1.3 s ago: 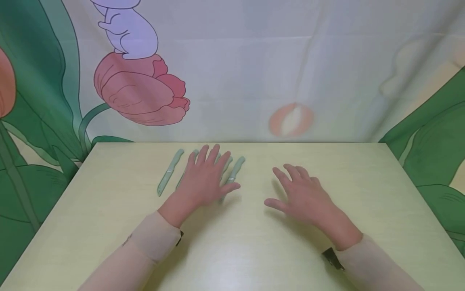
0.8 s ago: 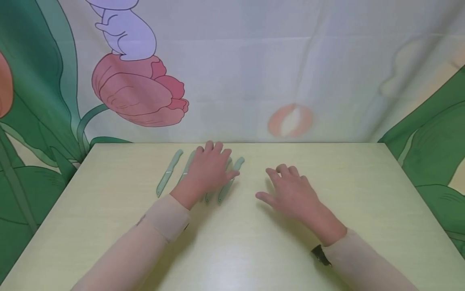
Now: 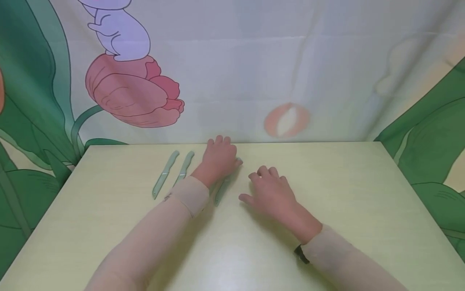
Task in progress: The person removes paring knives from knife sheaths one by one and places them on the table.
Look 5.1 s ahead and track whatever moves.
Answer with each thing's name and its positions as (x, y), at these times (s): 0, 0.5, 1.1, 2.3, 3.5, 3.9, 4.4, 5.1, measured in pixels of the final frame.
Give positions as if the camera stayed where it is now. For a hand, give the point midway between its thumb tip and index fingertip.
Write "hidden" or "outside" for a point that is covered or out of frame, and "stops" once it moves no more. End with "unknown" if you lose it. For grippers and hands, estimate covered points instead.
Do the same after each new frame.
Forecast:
green paring knife with white blade: (227, 180) (227, 182) (232, 181) (241, 179) (250, 168) (251, 168) (253, 170) (253, 175)
green knife sheath: (220, 193) (220, 194) (229, 195) (244, 189) (258, 179) (262, 178) (265, 177) (268, 178)
left hand: (230, 159) (233, 158) (232, 158) (229, 157) (227, 151) (226, 151) (225, 154) (224, 165)
right hand: (240, 183) (237, 188) (235, 189) (242, 191) (256, 182) (259, 180) (261, 178) (264, 177)

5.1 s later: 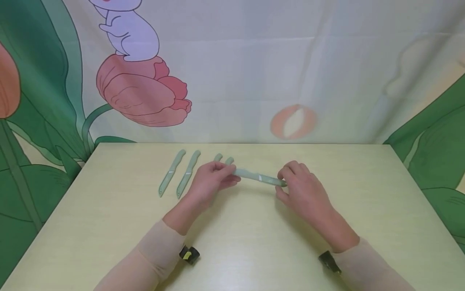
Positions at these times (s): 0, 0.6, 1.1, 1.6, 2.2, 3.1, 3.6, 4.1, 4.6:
green paring knife with white blade: (259, 177) (259, 179) (258, 180) (256, 179) (255, 179) (250, 183) (251, 183) (251, 185) (255, 191)
green knife sheath: (273, 181) (275, 181) (273, 180) (271, 179) (271, 180) (266, 184) (267, 184) (268, 185) (270, 192)
left hand: (229, 166) (229, 172) (227, 173) (225, 172) (229, 170) (234, 181) (233, 182) (233, 182) (236, 188)
right hand: (270, 179) (270, 179) (269, 178) (267, 180) (267, 180) (263, 182) (262, 183) (262, 183) (257, 188)

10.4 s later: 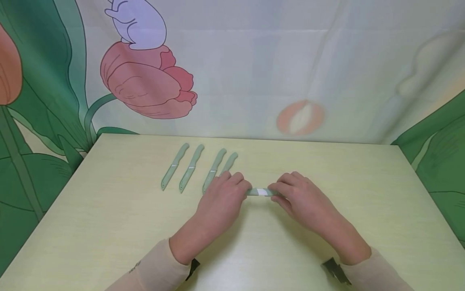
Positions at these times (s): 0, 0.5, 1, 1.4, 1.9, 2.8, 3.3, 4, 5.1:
green paring knife with white blade: (256, 192) (255, 191) (255, 191) (254, 191) (251, 191) (251, 188) (250, 188) (248, 189) (246, 188)
left hand: (239, 189) (238, 187) (238, 187) (237, 187) (235, 187) (234, 185) (232, 185) (230, 185) (228, 184)

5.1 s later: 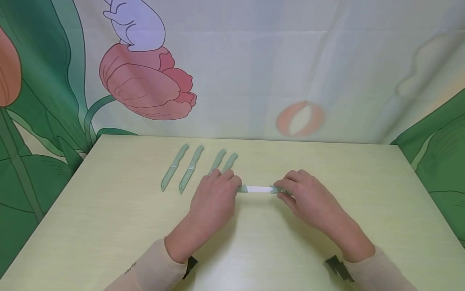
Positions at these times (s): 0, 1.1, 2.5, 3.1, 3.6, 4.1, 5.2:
green paring knife with white blade: (246, 189) (243, 187) (269, 191) (283, 198) (297, 201) (298, 205) (298, 207)
green knife sheath: (283, 191) (286, 190) (313, 191) (316, 197) (316, 199) stops
left hand: (227, 185) (226, 185) (250, 191) (269, 195) (278, 199) (280, 200) (286, 199)
right hand: (267, 187) (272, 185) (295, 183) (299, 185) (298, 190) (298, 193) (296, 194)

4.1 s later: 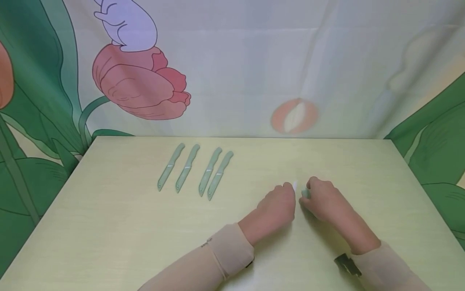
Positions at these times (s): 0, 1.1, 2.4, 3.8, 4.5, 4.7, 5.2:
green knife sheath: (307, 196) (306, 197) (310, 208) stops
green paring knife in sheath: (219, 174) (219, 174) (219, 174) (219, 174) (221, 178) (223, 179) (231, 182)
left hand: (276, 196) (282, 195) (249, 180) (224, 154) stops
right hand: (293, 190) (291, 191) (275, 179) (249, 181) (246, 181) (244, 181) (239, 186)

